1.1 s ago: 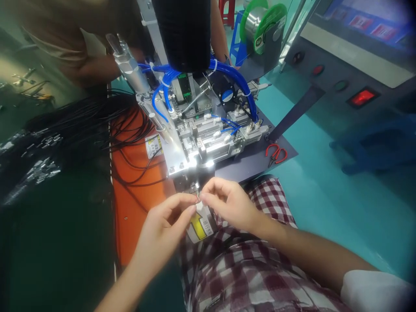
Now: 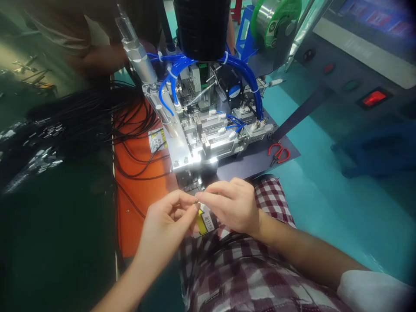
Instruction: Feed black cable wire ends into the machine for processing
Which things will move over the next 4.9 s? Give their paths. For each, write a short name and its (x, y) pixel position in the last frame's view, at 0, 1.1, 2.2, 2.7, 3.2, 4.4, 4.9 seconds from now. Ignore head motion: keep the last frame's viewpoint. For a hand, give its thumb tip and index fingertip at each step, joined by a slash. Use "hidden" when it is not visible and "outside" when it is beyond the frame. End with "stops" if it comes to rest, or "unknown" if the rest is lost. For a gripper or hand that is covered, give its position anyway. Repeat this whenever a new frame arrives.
small metal connector: hidden (201, 199) (203, 196) (200, 196) (203, 190) (204, 198) (200, 198)
left hand: (202, 205)/(196, 209) (201, 207)/(198, 211) (203, 201)/(201, 199) (200, 198)/(195, 203) (200, 201)/(198, 203) stops
right hand: (206, 198)/(198, 196) (208, 200)/(204, 204) (203, 199)/(207, 202) (197, 204)/(203, 204) (211, 193)/(205, 195) (211, 201)/(205, 206) (198, 200)/(206, 199)

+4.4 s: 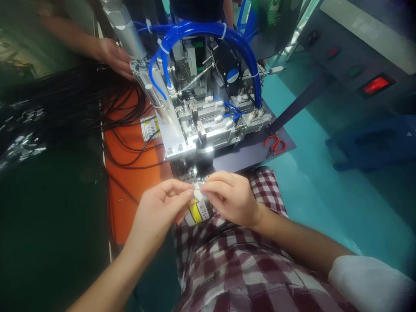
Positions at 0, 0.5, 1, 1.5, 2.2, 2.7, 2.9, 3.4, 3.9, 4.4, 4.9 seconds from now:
black cable: (125, 191) (123, 189) (124, 187) (121, 190) (128, 177) (125, 183) stops
right hand: (206, 190)/(200, 194) (192, 188)/(201, 188) (194, 195)/(199, 199) (190, 186)/(195, 188) (199, 187)/(201, 197) (193, 190)/(200, 196) (196, 185)/(196, 188) (195, 186)/(200, 192) (196, 187)/(199, 191) (193, 197)/(196, 195) (190, 191)/(197, 192)

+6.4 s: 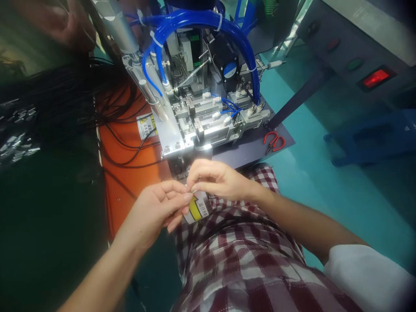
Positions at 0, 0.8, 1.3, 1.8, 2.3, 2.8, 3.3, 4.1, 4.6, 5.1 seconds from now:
black cable: (122, 185) (121, 187) (121, 175) (121, 168) (123, 167) (122, 168) (123, 171) (127, 171) stops
small metal connector: hidden (190, 186) (191, 180) (190, 175) (189, 175) (188, 175) (189, 176) (191, 179) (192, 178) (195, 177)
left hand: (196, 195)/(188, 201) (192, 189)/(187, 200) (190, 181)/(187, 189) (188, 173)/(186, 184) (188, 171)/(184, 184) (188, 171)/(183, 186) (188, 177)/(185, 186) (188, 175)/(186, 186) (189, 177)/(184, 191) (194, 178)/(192, 186)
right hand: (192, 189)/(191, 193) (190, 186)/(195, 190) (192, 173)/(196, 183) (191, 172)/(195, 177) (183, 179)/(192, 176) (181, 179)/(193, 178) (185, 181)/(194, 179) (191, 180)/(196, 181) (194, 175)/(199, 181) (196, 173)/(203, 180)

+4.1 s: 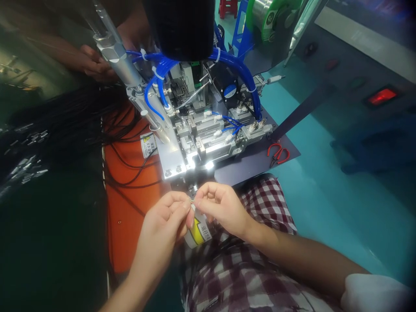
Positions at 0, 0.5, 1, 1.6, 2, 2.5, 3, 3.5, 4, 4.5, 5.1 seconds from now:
small metal connector: (193, 203) (194, 202) (198, 200) (195, 187) stops
left hand: (190, 199)/(188, 209) (191, 201)/(186, 215) (196, 202)/(194, 209) (187, 193)/(192, 190) (188, 194)/(192, 190) (186, 195)/(193, 191) (186, 194)/(192, 190) (184, 196)/(192, 190) stops
right hand: (193, 204)/(198, 205) (196, 198)/(202, 204) (199, 196)/(206, 203) (197, 183)/(203, 191) (197, 183)/(203, 191) (197, 184)/(203, 191) (197, 183)/(202, 190) (197, 184)/(202, 190) (198, 184)/(202, 190) (198, 183)/(202, 190) (203, 188)/(202, 196)

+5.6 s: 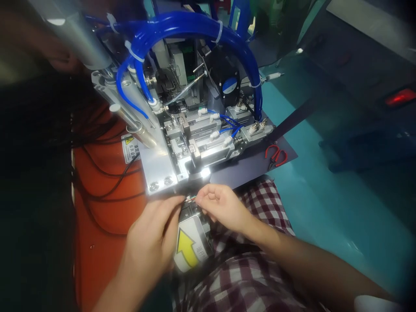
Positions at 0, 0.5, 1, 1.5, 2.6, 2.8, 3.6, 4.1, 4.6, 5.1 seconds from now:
black cable: (99, 227) (96, 227) (97, 229) (98, 229) (93, 229) (91, 231) (88, 205) (79, 231) (70, 230) (69, 197)
left hand: (174, 210)/(181, 201) (173, 210)/(178, 210) (173, 215)/(184, 205) (171, 213)/(181, 205) (166, 218)/(178, 205) (162, 219)/(178, 209) (136, 234)/(151, 225) (133, 236)/(148, 223) (131, 249)/(149, 225) (123, 220)/(136, 195)
right hand: (197, 199)/(199, 204) (186, 200)/(186, 207) (190, 195)/(194, 200) (193, 189)/(200, 204) (195, 187)/(198, 201) (191, 193)/(198, 203) (191, 194)/(198, 203) (229, 196)/(236, 207) (236, 224)/(245, 232) (239, 238)/(249, 244)

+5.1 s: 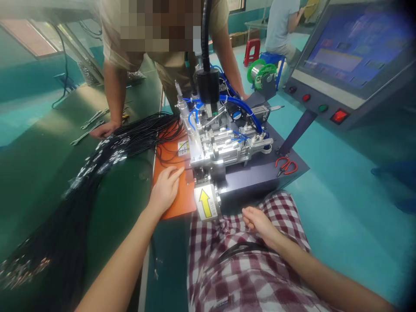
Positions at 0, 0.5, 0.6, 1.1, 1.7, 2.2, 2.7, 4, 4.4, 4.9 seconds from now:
black cable: (161, 161) (153, 180) (151, 195) (150, 172) (166, 172) (171, 179) (169, 180) (172, 170) (173, 172) (172, 173)
left hand: (177, 178)/(183, 170) (162, 211)/(167, 217) (155, 239)/(161, 246) (159, 208)/(167, 215) (204, 191)/(207, 192) (141, 163)/(139, 162) (118, 156)/(110, 167) (207, 184)/(208, 186) (203, 188)/(205, 186) (203, 190)/(206, 188)
right hand: (240, 208)/(249, 219) (227, 226)/(236, 232) (223, 227)/(233, 232) (227, 220)/(234, 226) (208, 186)/(210, 184) (207, 194)/(211, 197) (209, 197)/(213, 200) (210, 180)/(212, 184) stops

